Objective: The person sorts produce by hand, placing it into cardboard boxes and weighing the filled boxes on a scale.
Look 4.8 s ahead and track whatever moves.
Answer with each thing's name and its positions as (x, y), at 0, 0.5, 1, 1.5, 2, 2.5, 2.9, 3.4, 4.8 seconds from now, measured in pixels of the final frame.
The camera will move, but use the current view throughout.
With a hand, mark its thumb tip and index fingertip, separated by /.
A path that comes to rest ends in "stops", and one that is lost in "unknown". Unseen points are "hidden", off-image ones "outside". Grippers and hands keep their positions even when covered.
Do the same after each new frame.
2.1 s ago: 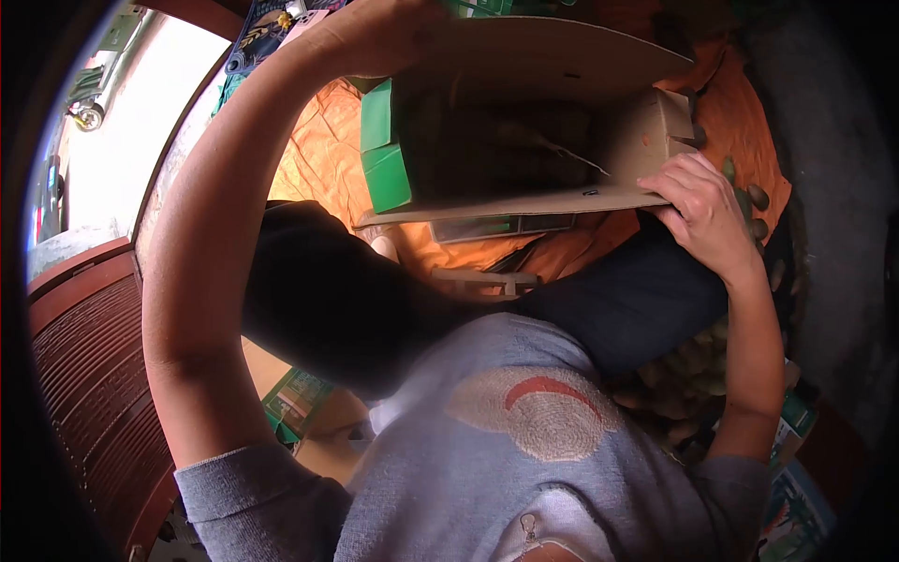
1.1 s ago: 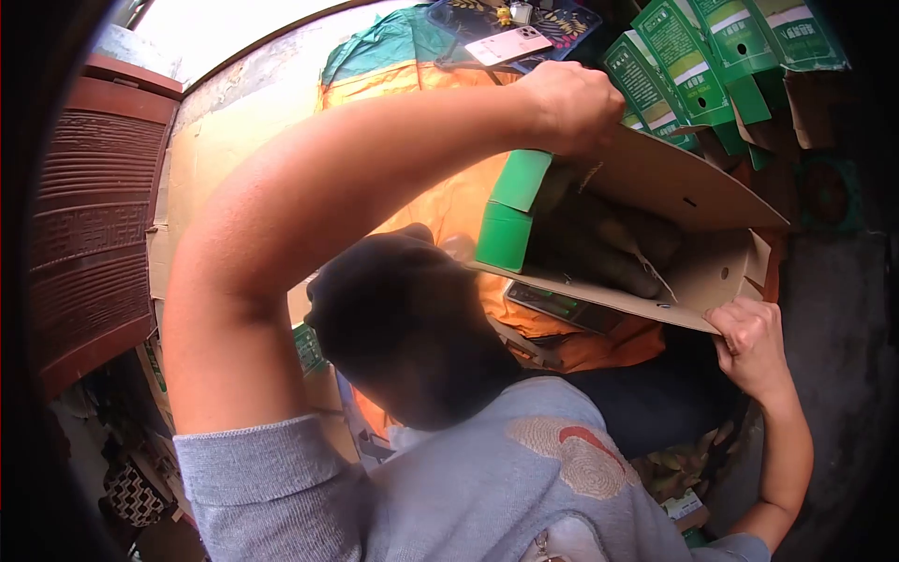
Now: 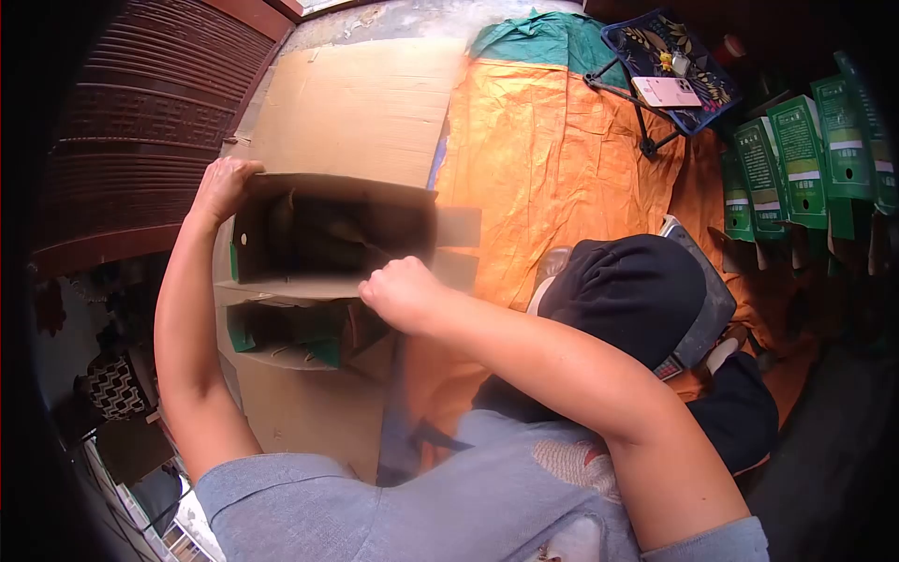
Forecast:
green cardboard box filled with produce: (337, 236) (314, 285) stops
green cardboard box with yellow cord handles: (868, 138) (868, 138) (868, 138) (868, 138) (868, 138) (868, 138) (868, 138) hidden (735, 285)
left hand: (257, 177)/(256, 174) (257, 188)/(270, 153) (423, 272)/(420, 240) (406, 279)/(406, 249) (385, 281)/(381, 256) (397, 279)/(384, 263) (715, 17)/outside (801, 139)/(787, 77) (761, 216)/(742, 173)
right hand: (384, 299)/(386, 301) (835, 242)/(843, 208) (822, 393)/(837, 382) (814, 387)/(829, 374) (824, 401)/(837, 390) (837, 392)/(849, 382) unknown

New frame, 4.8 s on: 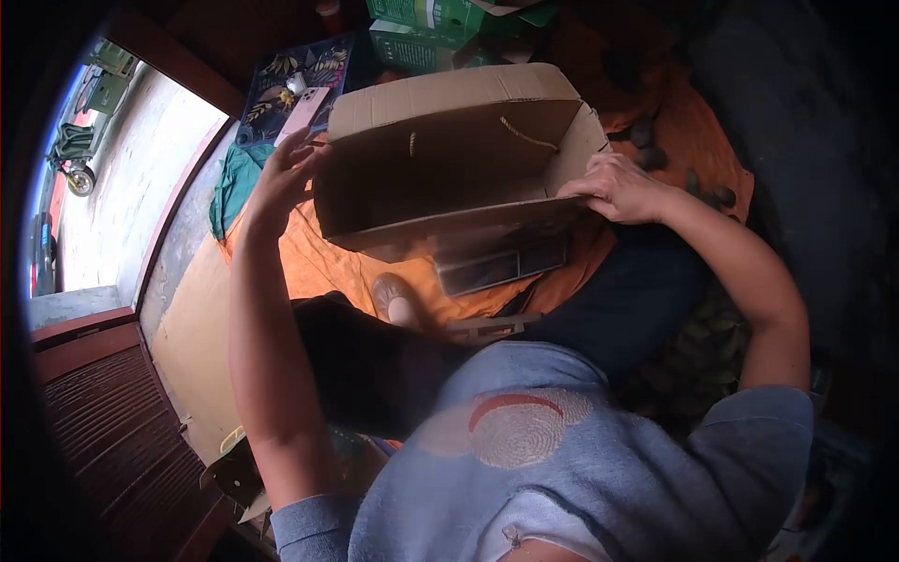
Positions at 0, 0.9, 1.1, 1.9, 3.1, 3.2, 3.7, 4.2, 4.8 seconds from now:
green cardboard box with yellow cord handles: (457, 162) (495, 177) (492, 178) (492, 178) (492, 178) (492, 178) (496, 185) (500, 177) (502, 187)
long green vegetable: hidden hidden hidden (687, 318) (721, 292) (732, 267) (547, 176) hidden hidden
left hand: (326, 145)/(312, 132) (374, 153)/(362, 131) (342, 147)/(331, 122) (288, 221)/(287, 196) (320, 148)/(318, 118) (356, 153)/(341, 124) (382, 186)/(377, 178) (377, 187)/(377, 175) (399, 177)/(384, 164)
right hand: (587, 202)/(566, 196) (646, 190)/(638, 164) (747, 189)/(748, 174) (724, 325)/(711, 318) (725, 299)/(735, 292) (743, 280)/(754, 271) (584, 175)/(578, 148) (488, 229)/(492, 211) (520, 192)/(508, 182)

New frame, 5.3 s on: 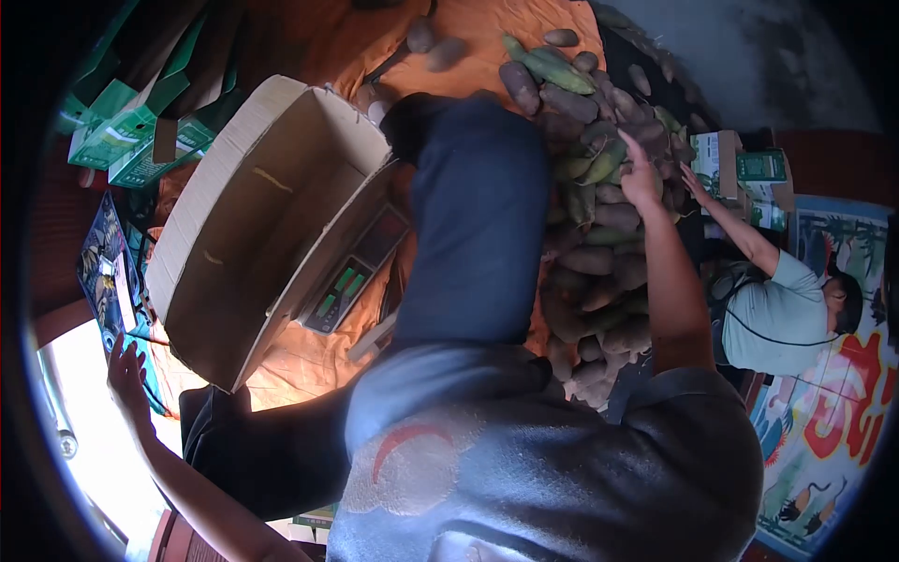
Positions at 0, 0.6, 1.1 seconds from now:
left hand: (124, 348)/(120, 333) (133, 418)/(123, 407) (147, 429)/(139, 420)
right hand: (625, 169)/(621, 132) (536, 218)/(535, 198) (529, 218)/(526, 201)

